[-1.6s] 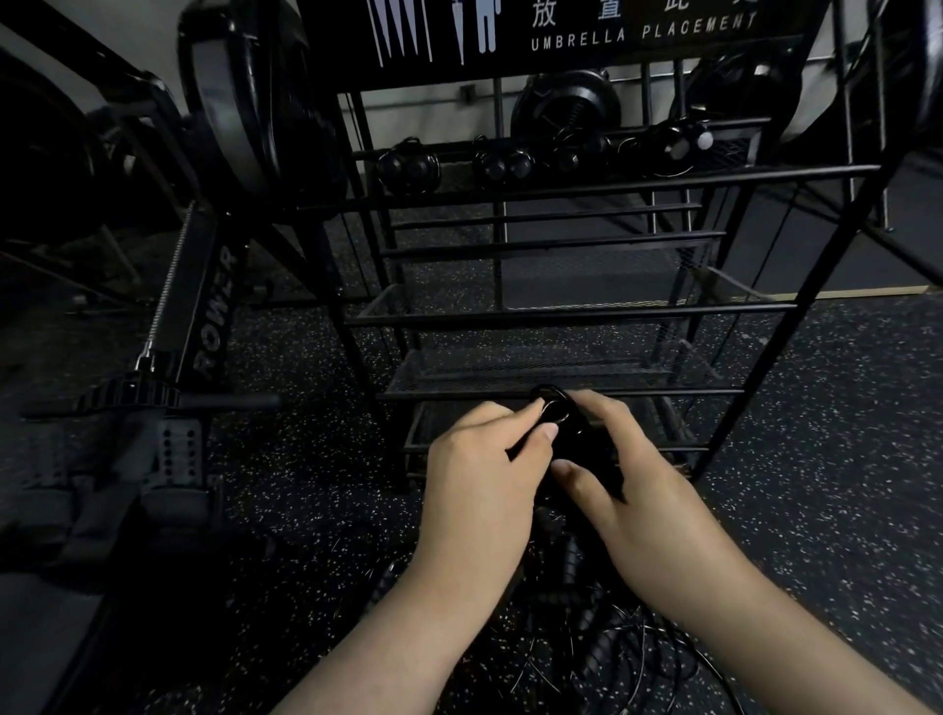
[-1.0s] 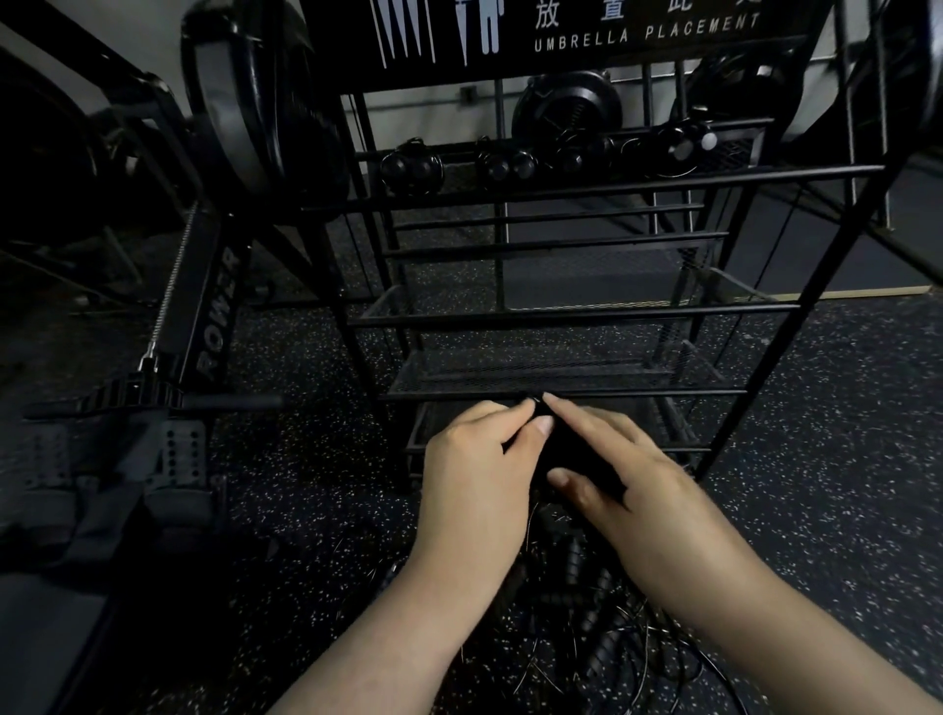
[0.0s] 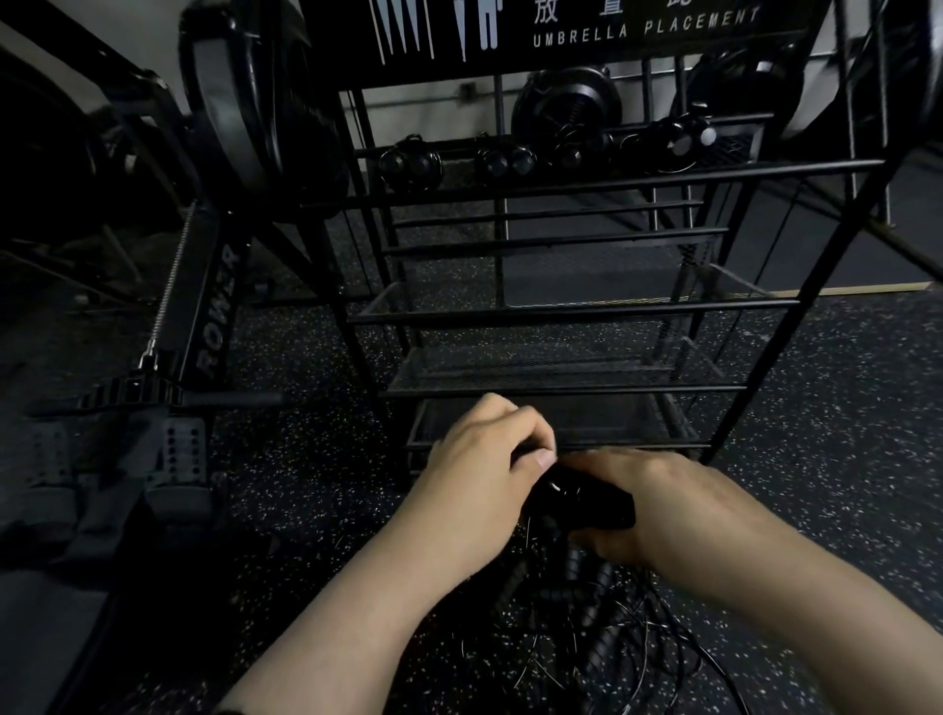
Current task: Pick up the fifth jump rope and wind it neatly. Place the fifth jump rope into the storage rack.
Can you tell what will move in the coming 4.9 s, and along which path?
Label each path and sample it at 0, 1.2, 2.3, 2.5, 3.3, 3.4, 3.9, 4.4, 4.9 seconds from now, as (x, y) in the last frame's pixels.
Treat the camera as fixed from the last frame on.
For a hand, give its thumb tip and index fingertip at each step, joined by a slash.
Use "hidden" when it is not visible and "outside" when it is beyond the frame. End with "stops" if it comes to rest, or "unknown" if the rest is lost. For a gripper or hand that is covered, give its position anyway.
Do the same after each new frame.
black jump rope with foam handles: (575, 494) (579, 452) (564, 463) (567, 456) (607, 414) (639, 394) (816, 73) (768, 138) (765, 127)
left hand: (552, 447)/(553, 460) (520, 374)/(562, 404) (521, 355)/(540, 380) (538, 372)/(551, 376) (550, 294)/(592, 321) (578, 264)/(614, 289) (529, 189)/(559, 200) (511, 211)/(541, 226) (538, 231)/(562, 245)
right hand: (569, 539)/(541, 451) (565, 498)/(566, 435) (563, 436)/(550, 430) (571, 422)/(554, 416) (600, 451)/(612, 384) (649, 426)/(640, 362) (815, 55)/(809, 69) (773, 115)/(775, 123) (800, 42)/(796, 85)

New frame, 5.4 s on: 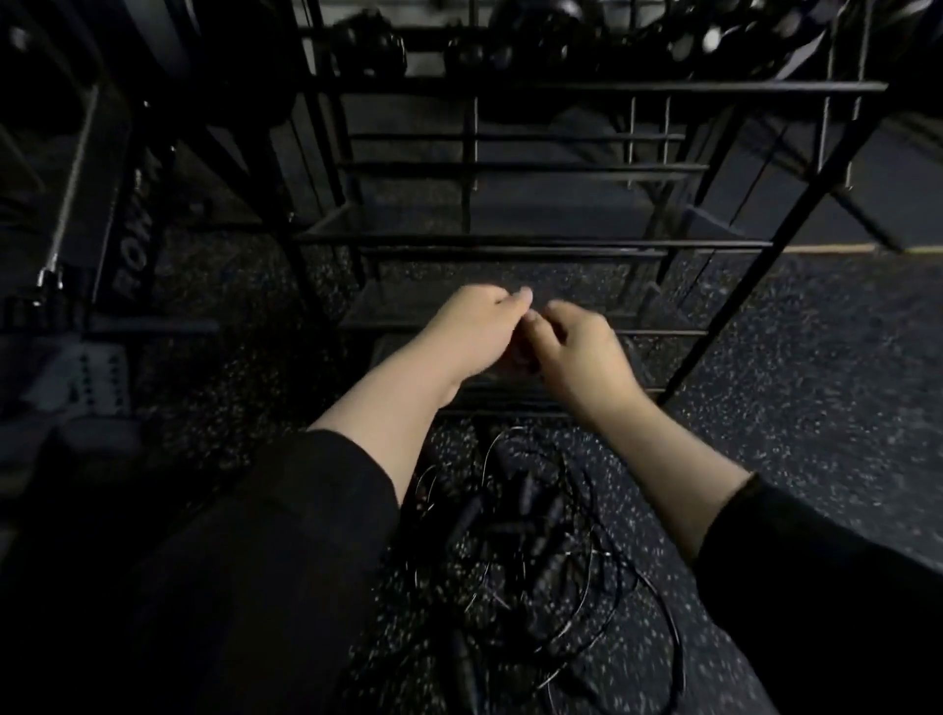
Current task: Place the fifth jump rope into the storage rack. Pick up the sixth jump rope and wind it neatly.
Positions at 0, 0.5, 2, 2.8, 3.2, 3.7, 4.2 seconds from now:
black jump rope with foam handles: (466, 520) (411, 488) (484, 351) (622, 389) (628, 355) (566, 363) (688, 299)
left hand: (526, 286)/(530, 328) (415, 433)/(411, 459) (415, 307)/(440, 326) (530, 430)/(534, 416) (432, 316)/(454, 350) (446, 277)/(483, 260) (467, 417)/(467, 440)
right hand: (526, 317)/(536, 347) (497, 528)/(494, 528) (496, 388)/(546, 347) (525, 378)/(518, 388) (552, 363)/(559, 354) (517, 391)/(514, 386) (602, 304)/(614, 293)

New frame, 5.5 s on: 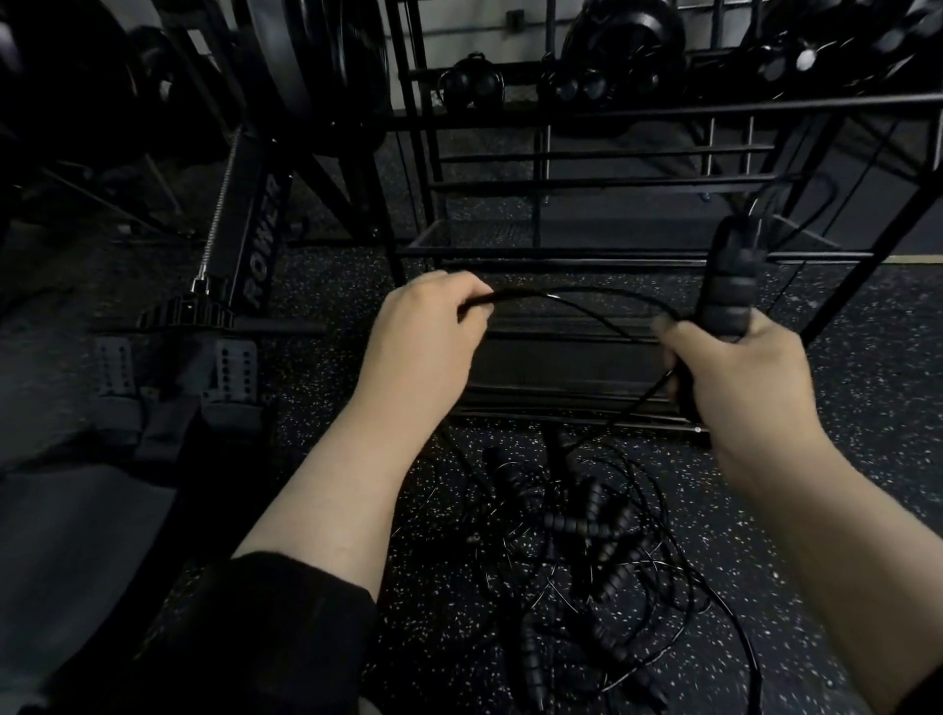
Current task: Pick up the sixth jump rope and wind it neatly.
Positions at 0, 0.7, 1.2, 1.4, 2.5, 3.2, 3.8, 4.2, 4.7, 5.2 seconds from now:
black jump rope with foam handles: (722, 313) (742, 315) (676, 330) (704, 313) (662, 331) (632, 348) (673, 324) (647, 361) (585, 388) (585, 409)
left hand: (487, 303)/(492, 296) (465, 278)/(473, 271) (577, 449)/(569, 462) (569, 425)/(575, 453) (569, 425)/(568, 434) (529, 348)/(569, 307) (578, 430)/(574, 404) (557, 368)/(526, 398) (537, 348)/(559, 368) (546, 313)/(574, 349)
right hand: (662, 316)/(688, 332) (682, 311)/(694, 313) (615, 341)/(627, 337) (635, 324)/(653, 320) (602, 328)/(608, 324) (581, 357)/(575, 357) (629, 303)/(632, 303) (622, 332)/(622, 338) (576, 363)/(556, 384) (579, 339)/(530, 396)

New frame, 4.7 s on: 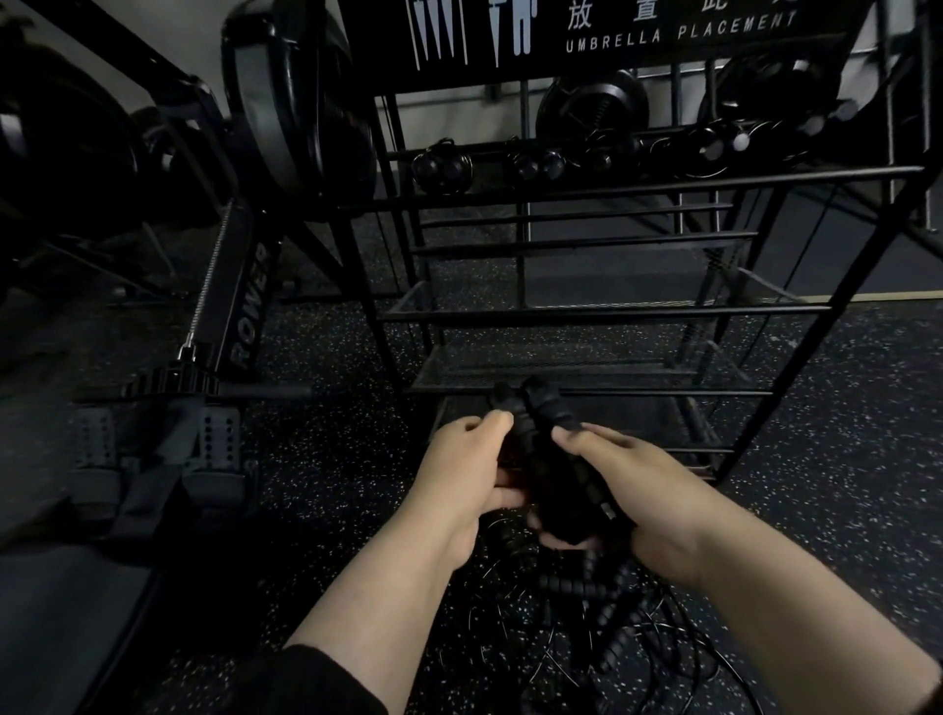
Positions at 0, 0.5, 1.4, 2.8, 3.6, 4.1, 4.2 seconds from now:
black jump rope with foam handles: (557, 457) (555, 482) (577, 438) (566, 566) (614, 415) (575, 536) (570, 538)
left hand: (509, 417)/(533, 435) (513, 386)/(546, 416) (459, 349)/(508, 380) (559, 523)/(551, 509) (533, 439)/(548, 465) (562, 458)/(564, 459) (559, 448)/(547, 458)
right hand: (545, 435)/(528, 455) (543, 415)/(500, 471) (609, 416)/(526, 438) (597, 576)/(551, 566) (624, 416)/(613, 413) (595, 535)/(577, 545) (613, 531)/(585, 554)

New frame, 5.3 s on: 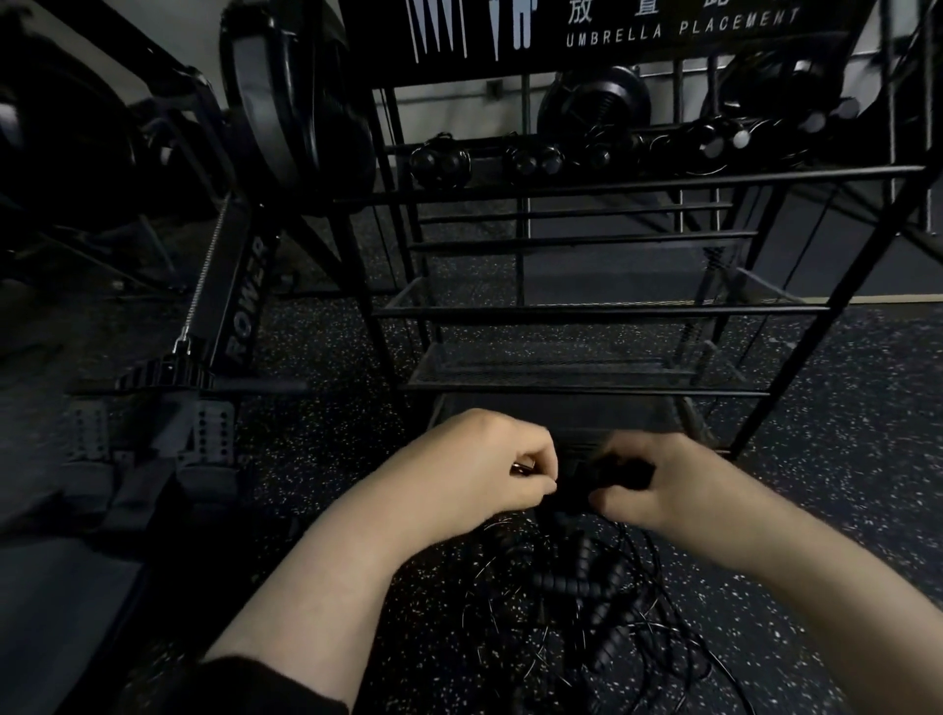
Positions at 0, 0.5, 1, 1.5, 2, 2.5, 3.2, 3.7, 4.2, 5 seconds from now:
black jump rope with foam handles: (578, 479) (544, 543) (574, 393) (594, 392) (563, 483) (519, 553) (558, 403) (582, 389) (566, 493) (591, 375)
left hand: (559, 483)/(554, 488) (585, 464)/(554, 478) (545, 411)/(560, 451) (566, 443)/(556, 475) (563, 478)/(544, 475) (579, 493)/(543, 479) (542, 414)/(543, 443) (563, 456)/(565, 484) (569, 498)/(556, 494) (563, 426)/(570, 461)
right hand: (586, 498)/(580, 487) (617, 546)/(585, 527) (618, 416)/(616, 411) (611, 392)/(623, 403) (560, 511)/(578, 479) (583, 580)/(568, 519) (602, 437)/(593, 346) (611, 405)/(614, 365) (565, 543)/(566, 492) (645, 379)/(635, 369)

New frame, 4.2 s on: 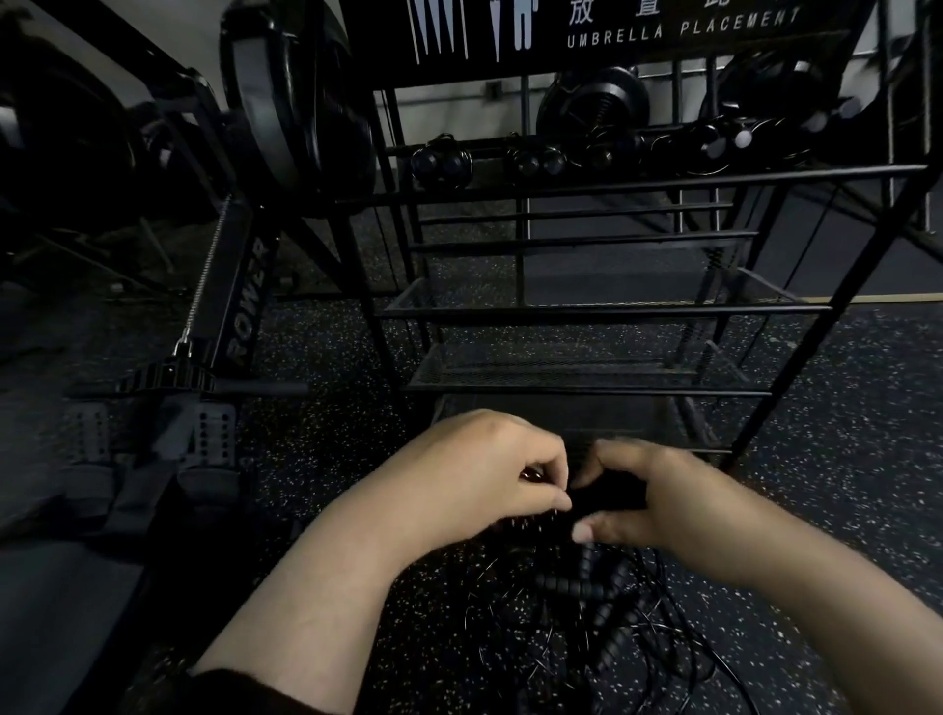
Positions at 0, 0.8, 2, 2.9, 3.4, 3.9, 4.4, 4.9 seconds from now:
black jump rope with foam handles: (572, 494) (596, 375) (556, 511) (594, 377) (594, 428) (612, 431) (627, 422) (631, 407)
left hand: (574, 498)/(561, 495) (568, 427)/(575, 462) (539, 468)/(527, 455) (559, 430)/(545, 440) (604, 450)/(608, 428) (614, 463)/(610, 443) (570, 449)/(580, 458) (616, 434)/(585, 352)
right hand: (571, 544)/(571, 493) (651, 379)/(640, 369) (593, 524)/(550, 461) (634, 418)/(631, 328) (609, 465)/(581, 391) (606, 419)/(611, 391) (602, 422)/(623, 352) (609, 410)/(641, 343)

